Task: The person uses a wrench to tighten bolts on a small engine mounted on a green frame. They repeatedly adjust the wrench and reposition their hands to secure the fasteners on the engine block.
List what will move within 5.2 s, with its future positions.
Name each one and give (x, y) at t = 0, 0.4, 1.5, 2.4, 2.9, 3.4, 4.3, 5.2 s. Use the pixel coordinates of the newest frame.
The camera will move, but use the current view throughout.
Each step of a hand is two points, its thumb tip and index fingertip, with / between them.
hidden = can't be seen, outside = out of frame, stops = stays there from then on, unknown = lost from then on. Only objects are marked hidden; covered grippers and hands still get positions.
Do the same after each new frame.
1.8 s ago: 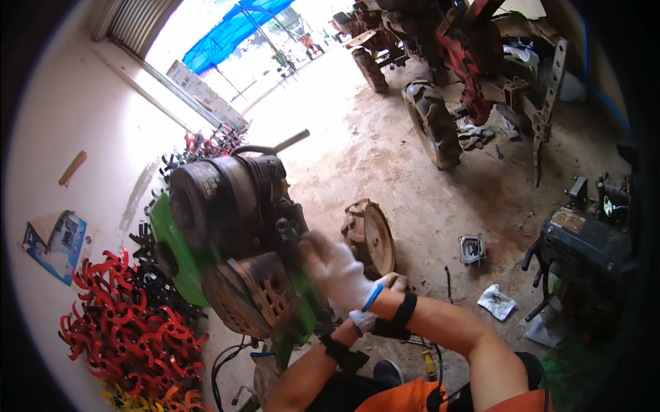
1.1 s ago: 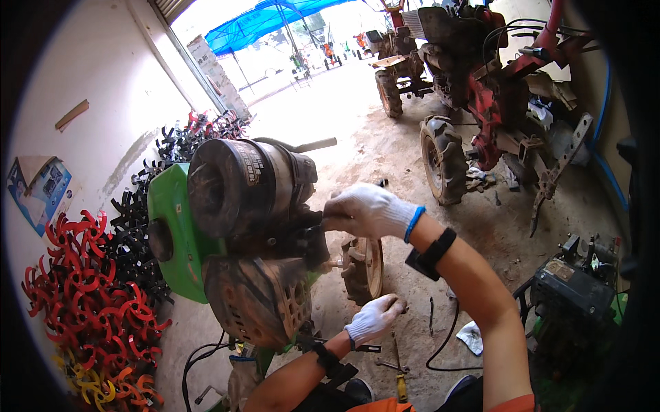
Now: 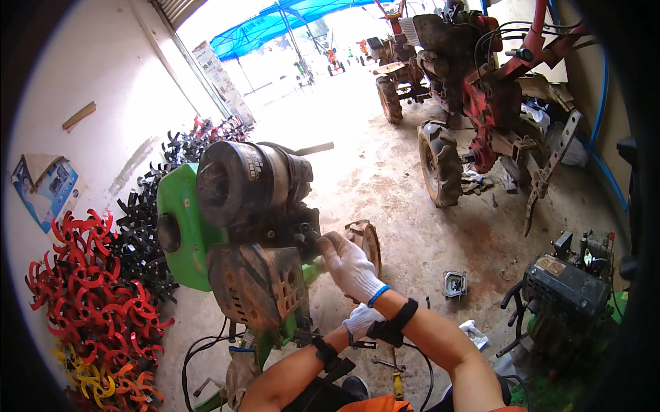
dark offset ring wrench: (311, 240) (303, 245) (313, 216) (307, 236) (357, 209) (308, 243) (341, 235) (282, 280)
left hand: (389, 319)/(394, 308) (398, 308)/(405, 308) (390, 304)/(387, 305) (388, 328)/(395, 313) (387, 305)/(384, 307) (380, 315)/(382, 312) (369, 287)/(368, 281) (306, 307)/(319, 310)
right hand: (320, 241)/(321, 240) (307, 246)/(305, 245) (318, 226)/(321, 221) (313, 239)/(317, 246) (340, 219)/(348, 211) (313, 240)/(303, 222) (334, 238)/(325, 241) (310, 246)/(313, 222)

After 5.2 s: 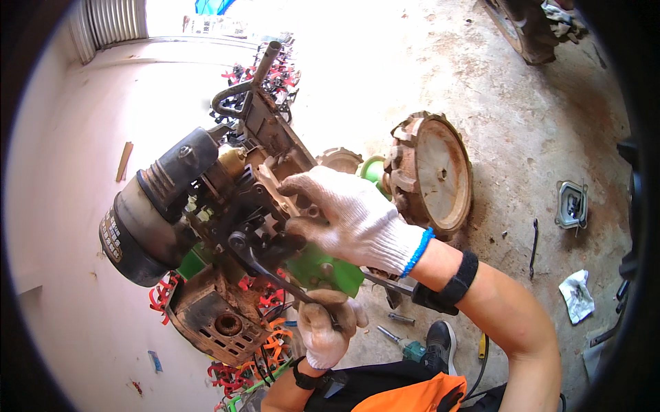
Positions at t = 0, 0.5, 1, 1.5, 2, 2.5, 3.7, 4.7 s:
dark offset ring wrench: (276, 278) (266, 278) (270, 269) (286, 260) (305, 273) (293, 251) (318, 246) (320, 243)
left hand: (308, 310)/(341, 298) (292, 319)/(325, 300) (294, 306)/(323, 290) (310, 298)/(333, 284) (314, 320)/(325, 299) (307, 291)/(324, 278) (344, 265)/(364, 262) (353, 257)/(376, 262)
right hand: (298, 224)/(291, 187) (275, 236)/(246, 206) (273, 219)/(269, 217) (280, 215)/(277, 214) (293, 227)/(277, 201) (285, 220)/(269, 199) (290, 215)/(266, 203) (290, 217)/(271, 202)

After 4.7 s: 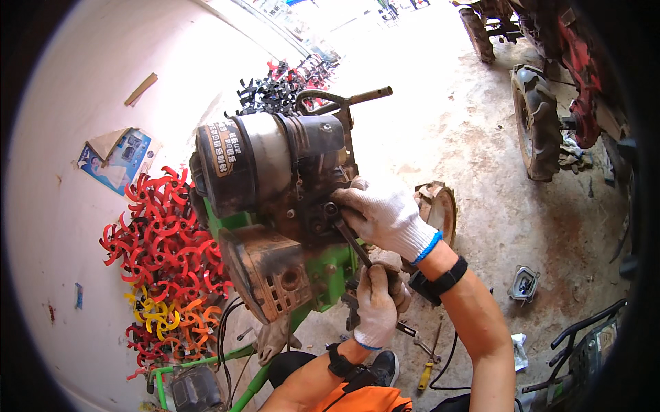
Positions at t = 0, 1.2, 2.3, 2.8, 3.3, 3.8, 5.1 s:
dark offset ring wrench: (354, 243) (323, 261) hidden (310, 263) (331, 248) (342, 246) (383, 245)
left hand: (377, 262)/(391, 271) (336, 290)/(353, 292) (313, 272)/(346, 292) (322, 286)/(337, 283) (329, 278)/(343, 279) (354, 278)/(362, 274) (396, 271)/(407, 267)
right hand: (346, 215)/(338, 196) (371, 231)/(367, 205) (342, 235)/(345, 202) (351, 221)/(357, 180) (344, 216)/(342, 196) (350, 214)/(343, 200) (372, 210)/(350, 196)

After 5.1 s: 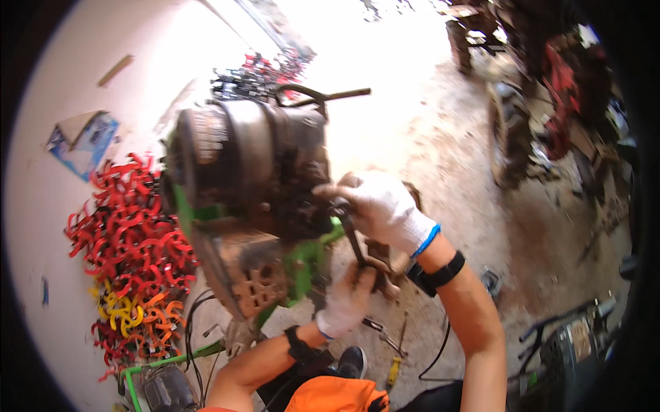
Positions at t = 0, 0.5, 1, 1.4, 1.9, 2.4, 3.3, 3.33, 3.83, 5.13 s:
dark offset ring wrench: (354, 242) (434, 264) (449, 288) (445, 294) (436, 289) (434, 279) (429, 263) (427, 263) (418, 261) (420, 263)
small dark metal nut: hidden hidden hidden hidden (501, 271) (484, 263) (433, 287) (432, 287) (426, 293) (429, 287)
left hand: (367, 268)/(377, 264) (420, 294)/(427, 292) (434, 310)/(438, 310) (430, 316)/(435, 315) (422, 312)/(429, 312) (422, 305)/(428, 304) (428, 290)/(425, 285) (427, 290)/(424, 285) (422, 285)/(419, 286) (418, 290)/(424, 284)
right hand: (345, 207)/(324, 192) (504, 261)/(507, 256) (490, 288)/(491, 285) (487, 289)/(490, 288) (495, 270)/(497, 269) (492, 265)/(486, 249) (435, 295)/(430, 286) (434, 295)/(429, 286) (427, 297)/(425, 284) (434, 291)/(430, 283)

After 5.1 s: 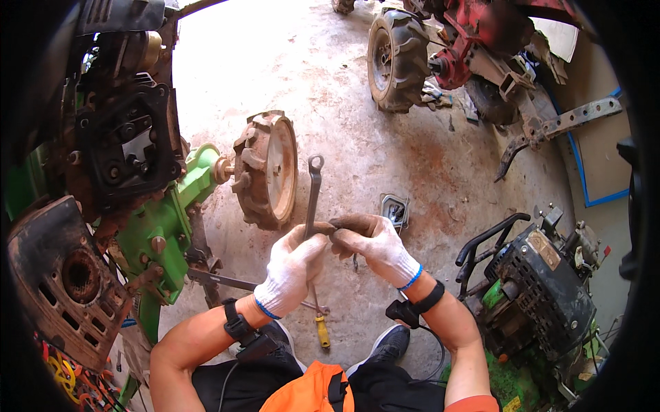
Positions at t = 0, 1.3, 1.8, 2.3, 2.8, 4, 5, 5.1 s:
small dark metal nut: (333, 229) (144, 127) (131, 138) (133, 140) (145, 132) (155, 133) (135, 134) (139, 134)
left hand: (320, 236)/(325, 227) (329, 252)/(331, 253) (330, 253)/(332, 254) (329, 254)/(332, 256) (329, 254)/(332, 255) (328, 256)/(329, 260) stops
right hand: (341, 233)/(332, 224) (167, 139)/(153, 111) (162, 143)/(143, 120) (156, 141)/(147, 120) (167, 149)/(173, 126) (176, 158)/(178, 132) (161, 140)/(157, 122) (169, 140)/(161, 120)

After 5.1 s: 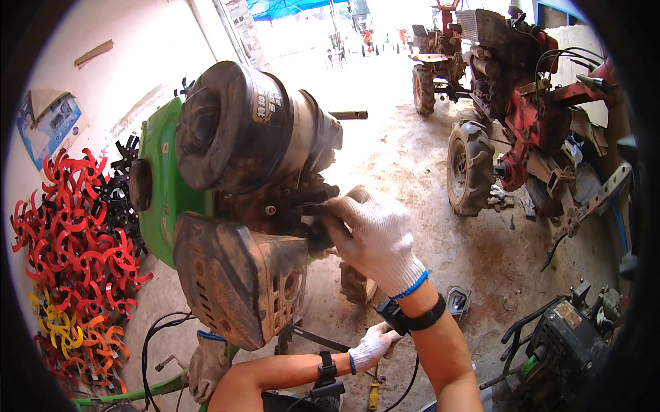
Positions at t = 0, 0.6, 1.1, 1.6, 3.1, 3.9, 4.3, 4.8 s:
dark offset ring wrench: hidden hidden hidden hidden hidden hidden (402, 299) (372, 304)
left hand: (402, 330)/(400, 333) (402, 330)/(402, 333) (401, 330)/(402, 332) (400, 330)/(401, 332) (400, 332)/(399, 335) (399, 333)/(396, 337) (384, 332)/(387, 327) (373, 322)/(374, 320)
right hand: (331, 221)/(330, 207) (333, 228)/(332, 207) (332, 226)/(329, 208) (329, 219)/(330, 204) (324, 220)/(324, 203) (327, 220)/(324, 202) (326, 217)/(327, 211) (429, 304)/(430, 300)

